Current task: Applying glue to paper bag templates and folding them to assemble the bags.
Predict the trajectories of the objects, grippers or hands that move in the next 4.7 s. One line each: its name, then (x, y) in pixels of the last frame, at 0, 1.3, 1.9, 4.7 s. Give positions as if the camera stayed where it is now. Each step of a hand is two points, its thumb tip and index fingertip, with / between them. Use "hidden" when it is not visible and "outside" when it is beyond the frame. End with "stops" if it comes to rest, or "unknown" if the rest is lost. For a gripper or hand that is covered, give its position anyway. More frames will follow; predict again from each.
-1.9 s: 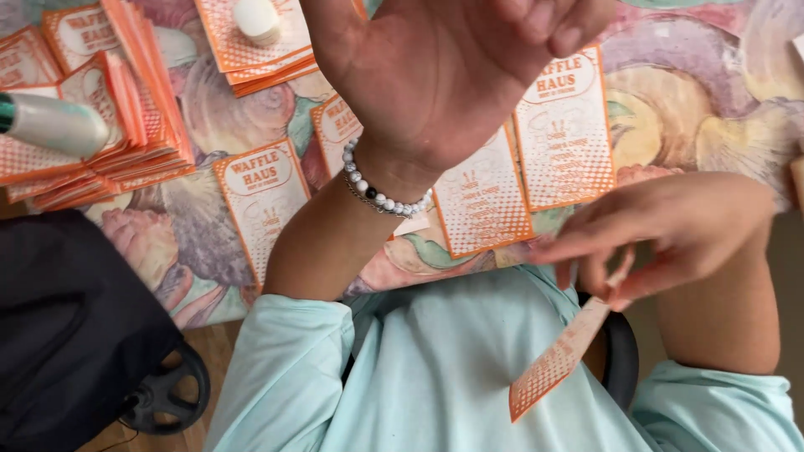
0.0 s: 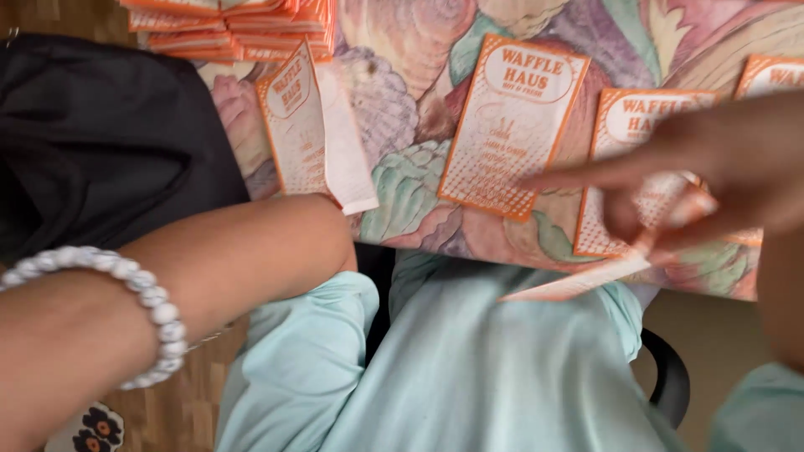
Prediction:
orange and white Waffle Haus paper bag: (590, 274) (520, 218) (551, 224) hidden
orange and white Waffle Haus bag template: (308, 132) (436, 95) (416, 107) (391, 120)
left hand: (16, 4)/(59, 10) (414, 127)/(357, 88) (362, 100)/(404, 79) (430, 208)/(429, 156)
right hand: (656, 245)/(527, 183) (505, 204)/(408, 169) (581, 193)/(523, 134) unknown

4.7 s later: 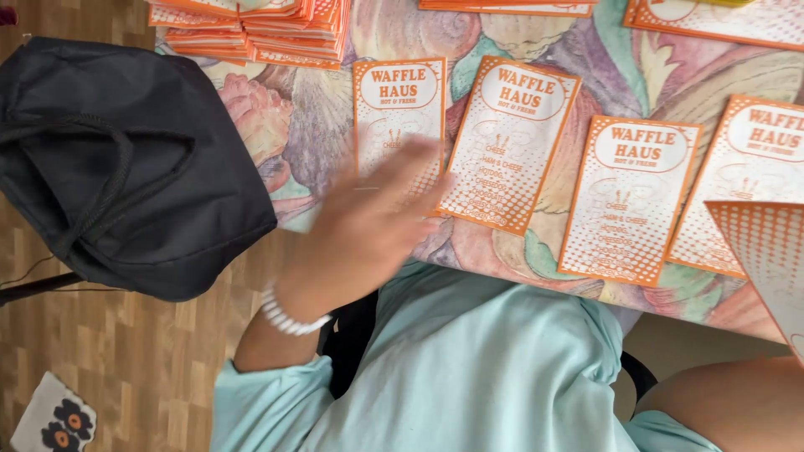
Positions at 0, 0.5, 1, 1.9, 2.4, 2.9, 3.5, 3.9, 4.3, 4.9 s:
orange and white Waffle Haus paper bag: hidden (740, 337) (790, 312) outside outside outside outside outside outside outside
orange and white Waffle Haus bag template: (507, 143) (501, 145) (489, 131) stops
left hand: (418, 222)/(420, 172) (508, 245)/(518, 216) (578, 243)/(637, 200) outside (718, 299)/(773, 270) (691, 319)/(757, 285) (687, 339)/(762, 276) stops

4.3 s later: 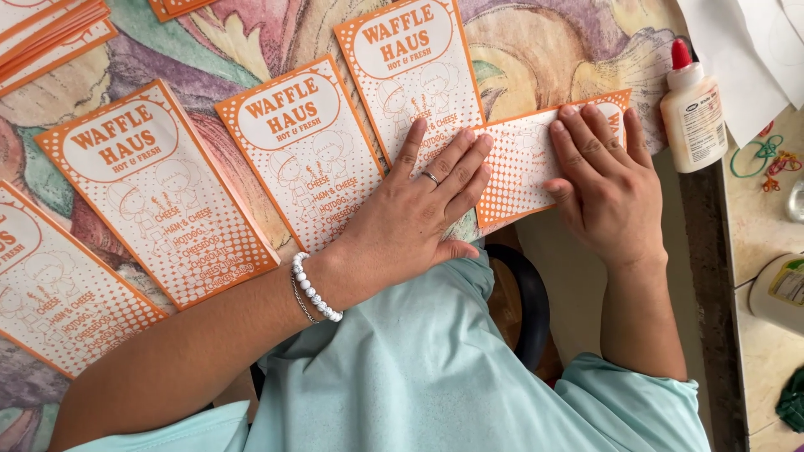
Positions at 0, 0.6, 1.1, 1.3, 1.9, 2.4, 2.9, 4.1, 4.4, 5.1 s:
orange and white Waffle Haus paper bag: (548, 159) (553, 159) (549, 168) (539, 173) (529, 235) (547, 204) (557, 240) (531, 201) (512, 186) (498, 178)
left hand: (476, 256)/(493, 165) (476, 254)/(492, 166) (490, 244)/(490, 169) (480, 199)/(478, 164) (489, 263)/(489, 220) (424, 199)/(431, 188) (425, 218)/(423, 204) (427, 187)/(420, 189) (428, 197)/(469, 164) (441, 226)/(460, 170)
right hand: (549, 182)/(554, 123) (615, 151)/(628, 104) (568, 133)/(612, 74) (536, 153)/(545, 110) (556, 218)/(588, 217) (628, 193)/(696, 151) (676, 195)/(791, 157) (596, 131)/(668, 81) (553, 118)/(581, 72) (477, 185)/(471, 141)

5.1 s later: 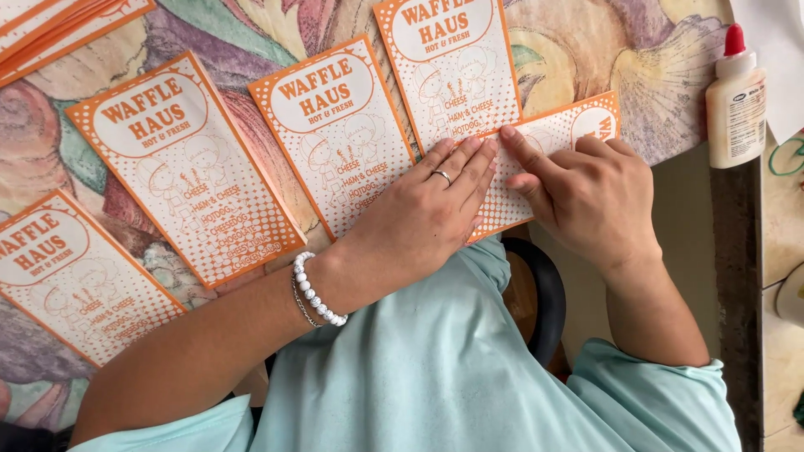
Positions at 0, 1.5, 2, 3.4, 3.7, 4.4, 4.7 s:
orange and white Waffle Haus paper bag: (534, 169) (536, 168) (534, 168) (538, 166) (540, 164) (563, 171) (592, 155)
left hand: (473, 217)/(495, 160) (466, 206)/(494, 155) (467, 205)/(492, 157) (470, 207)/(495, 157) (466, 205)/(496, 155) (492, 247)/(518, 202) (474, 222)/(505, 209)
right hand: (511, 176)/(506, 130) (570, 154)/(556, 110) (614, 147)/(594, 97) (617, 122)/(596, 98) (600, 117)/(573, 101) (585, 195)/(663, 167) (621, 173)/(749, 112)

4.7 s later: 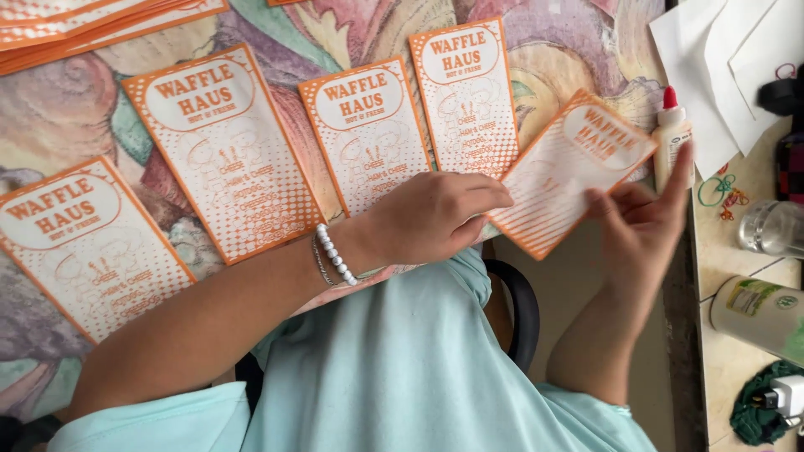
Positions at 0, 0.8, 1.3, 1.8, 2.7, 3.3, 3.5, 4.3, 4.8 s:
orange and white Waffle Haus paper bag: (572, 173) (611, 129) stops
orange and white Waffle Haus bag template: (466, 103) (466, 103) (466, 103) (466, 103) (476, 106) (471, 121) (488, 124) (481, 140) (482, 120)
orange and white Waffle Haus bag template: (85, 251) (85, 251) (114, 260) (112, 273) stops
left hand: (483, 216)/(510, 205) (447, 300)/(478, 257) (441, 277)/(447, 253) (435, 274)/(421, 265) (460, 259)/(473, 208) (475, 163)/(468, 148) (438, 158)/(447, 155) (410, 162)/(412, 139) (397, 209)/(420, 171)
right hand: (593, 192)/(685, 148) (236, 315)/(171, 318) (221, 283)/(189, 289) (496, 164)/(556, 126) (511, 145)/(534, 100) (481, 178)/(481, 186) (444, 201)/(444, 196) (554, 176)/(565, 175) (564, 147)/(573, 151)

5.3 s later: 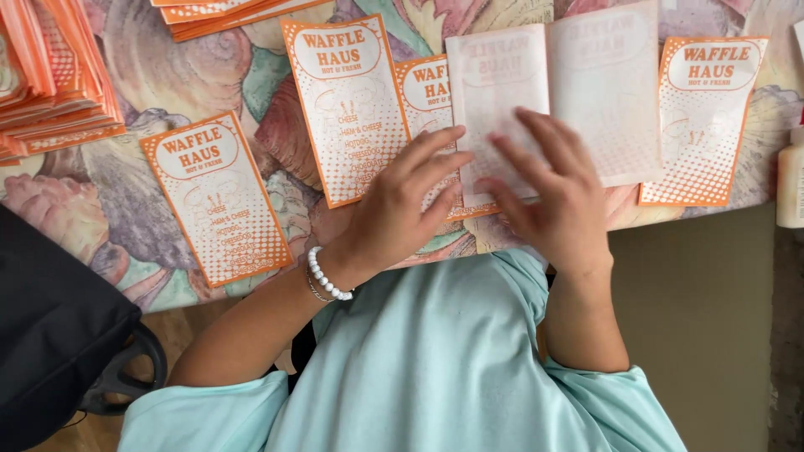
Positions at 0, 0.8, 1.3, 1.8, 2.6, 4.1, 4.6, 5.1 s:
orange and white Waffle Haus bag template: (553, 107) (588, 103) stops
orange and white Waffle Haus bag template: (347, 110) (347, 110) (320, 142) (328, 136) stops
orange and white Waffle Haus bag template: (216, 198) (216, 200) (229, 176) stops
white glue bottle with red cap: (791, 178) hidden hidden hidden hidden hidden hidden (788, 256)
left hand: (455, 183)/(470, 154) (288, 212)/(227, 148) (269, 193)/(233, 137) (416, 246)/(413, 183) (399, 204)/(419, 183) (498, 255)/(509, 197) (503, 271)/(514, 196) (501, 275)/(510, 200)
right hand: (492, 176)/(506, 135) (378, 236)/(364, 186) (359, 225)/(346, 186) (446, 219)/(450, 166) (488, 210)/(505, 168) unknown

